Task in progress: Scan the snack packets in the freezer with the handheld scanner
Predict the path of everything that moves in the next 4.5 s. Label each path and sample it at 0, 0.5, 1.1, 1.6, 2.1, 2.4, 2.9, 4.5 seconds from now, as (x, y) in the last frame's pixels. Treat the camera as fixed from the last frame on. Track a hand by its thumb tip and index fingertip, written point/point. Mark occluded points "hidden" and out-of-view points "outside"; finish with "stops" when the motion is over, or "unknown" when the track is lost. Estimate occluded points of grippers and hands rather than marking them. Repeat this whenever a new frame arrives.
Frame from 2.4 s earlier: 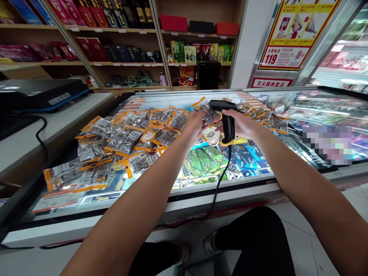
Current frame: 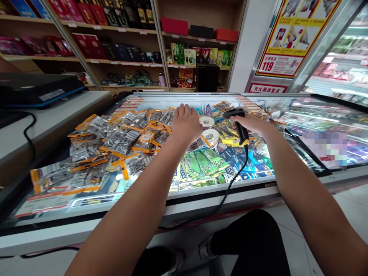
black handheld barcode scanner: (240, 125) (239, 124) (237, 124) (238, 124) (238, 126) (239, 125) (240, 116) (231, 120)
left hand: (201, 123)/(194, 110) (196, 142)/(205, 137) (229, 153)/(227, 139) (181, 99)/(191, 100) (187, 98)/(196, 100) (187, 98)/(195, 101) (188, 116)/(182, 108) unknown
right hand: (230, 119)/(232, 126) (230, 115)/(233, 122) (227, 115)/(231, 123) (230, 115)/(229, 125) (229, 121)/(230, 133) (231, 119)/(232, 131) (233, 107)/(232, 115) (227, 113)/(222, 118)

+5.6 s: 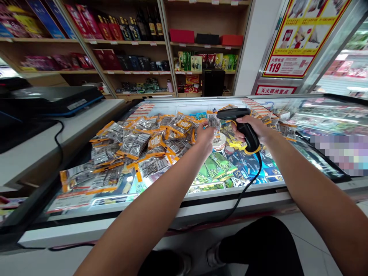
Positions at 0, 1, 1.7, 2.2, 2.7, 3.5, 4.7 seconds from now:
black handheld barcode scanner: (243, 126) hidden (251, 112) (246, 118) (243, 127) (243, 133) (242, 153)
left hand: (218, 130)/(211, 124) (185, 123)/(178, 120) (219, 117)/(229, 128) (214, 123)/(212, 120) (217, 129)/(214, 124) (171, 113)/(166, 106) unknown

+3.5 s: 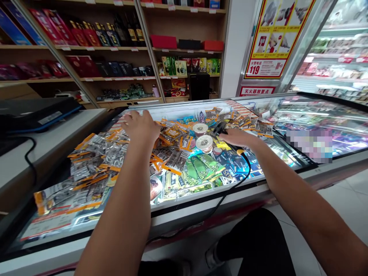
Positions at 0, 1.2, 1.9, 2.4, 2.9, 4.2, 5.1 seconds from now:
black handheld barcode scanner: (226, 135) (227, 153) (227, 153) (227, 153) (218, 152) (216, 133) (229, 116)
bunch of orange-edged snack packets: (248, 121) hidden (232, 123) (237, 129) (234, 131) hidden hidden

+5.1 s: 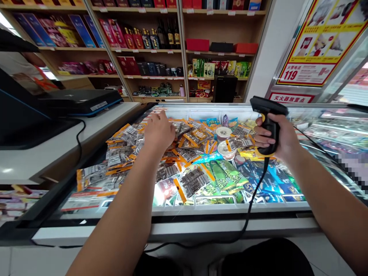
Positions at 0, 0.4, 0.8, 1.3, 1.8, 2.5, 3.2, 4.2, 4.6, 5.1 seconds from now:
black handheld barcode scanner: (269, 123) (270, 121) (269, 120) (266, 122) (265, 122) (256, 127) (249, 141) (270, 121) (283, 112) (274, 118)
orange-edged snack packet: (194, 181) (194, 181) (198, 175) (187, 179) stops
orange-edged snack packet: hidden hidden hidden hidden hidden (213, 130) (205, 128) hidden hidden hidden
left hand: (175, 126)/(167, 113) (219, 170)/(213, 172) (210, 175)/(199, 179) (247, 161)/(248, 147) (236, 159)/(234, 145) (212, 122)/(208, 120) (202, 117)/(196, 112) (197, 110)/(193, 92) (185, 125)/(185, 112) (243, 133)/(241, 125)
right hand: (267, 115)/(262, 124) (272, 115)/(264, 122) (274, 112)/(265, 121) (269, 112)/(263, 121) (268, 112)/(263, 122) (262, 115)/(252, 126) (250, 135)/(245, 149) (275, 108)/(264, 122) (300, 100)/(287, 109) (288, 107)/(279, 113)

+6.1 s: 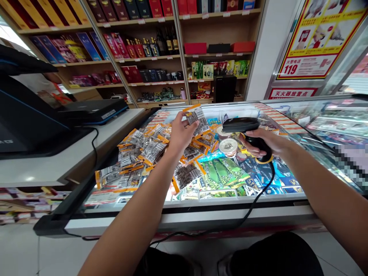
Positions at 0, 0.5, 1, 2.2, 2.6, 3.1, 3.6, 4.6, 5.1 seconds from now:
black handheld barcode scanner: (251, 135) (251, 136) (253, 131) (282, 110) (259, 129) (250, 135) (251, 134) (290, 104) (286, 106)
beige snack packet: hidden hidden hidden (229, 114) (201, 114) (202, 120) (187, 108) (165, 125) (158, 132)
left hand: (198, 121)/(194, 115) (199, 121)/(195, 114) (179, 126)/(179, 127) (226, 112)/(228, 110) (199, 107)/(202, 108) (199, 107)/(198, 110) (187, 102)/(186, 97) (178, 121)/(161, 115) (264, 148)/(262, 140)
right hand: (246, 134)/(246, 144) (247, 135)/(249, 146) (249, 129)/(248, 138) (289, 101)/(274, 111) (258, 126)/(250, 133) (247, 136)/(249, 146) (245, 134)/(248, 144) (296, 94)/(282, 106) (293, 98)/(283, 105)

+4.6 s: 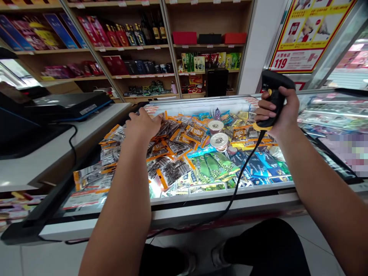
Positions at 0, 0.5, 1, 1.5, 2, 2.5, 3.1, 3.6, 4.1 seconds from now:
black handheld barcode scanner: (275, 97) (271, 99) (266, 103) (243, 127) (246, 124) (254, 112) (270, 100) (262, 108) (248, 120)
beige snack packet: (146, 121) (139, 128) (139, 128) (139, 128) (139, 128) hidden hidden hidden hidden
orange-edged snack packet: hidden hidden hidden (195, 117) (203, 120) hidden hidden hidden hidden
orange-edged snack packet: hidden hidden hidden hidden hidden hidden hidden (233, 124) (209, 117)
left hand: (163, 116)/(145, 110) (251, 142)/(249, 134) (232, 140)/(227, 128) (188, 100)/(202, 107) (194, 103)/(211, 111) (187, 127)/(186, 124) (249, 139)/(239, 130) (234, 135)/(227, 112) (215, 125)/(211, 118)
right hand: (280, 86)/(267, 99) (277, 91)/(268, 98) (273, 93)/(262, 102) (239, 127)/(238, 137) (242, 120)/(242, 132) (252, 103)/(247, 113) (279, 88)/(267, 98) (260, 96)/(254, 107) (241, 115)/(243, 124)

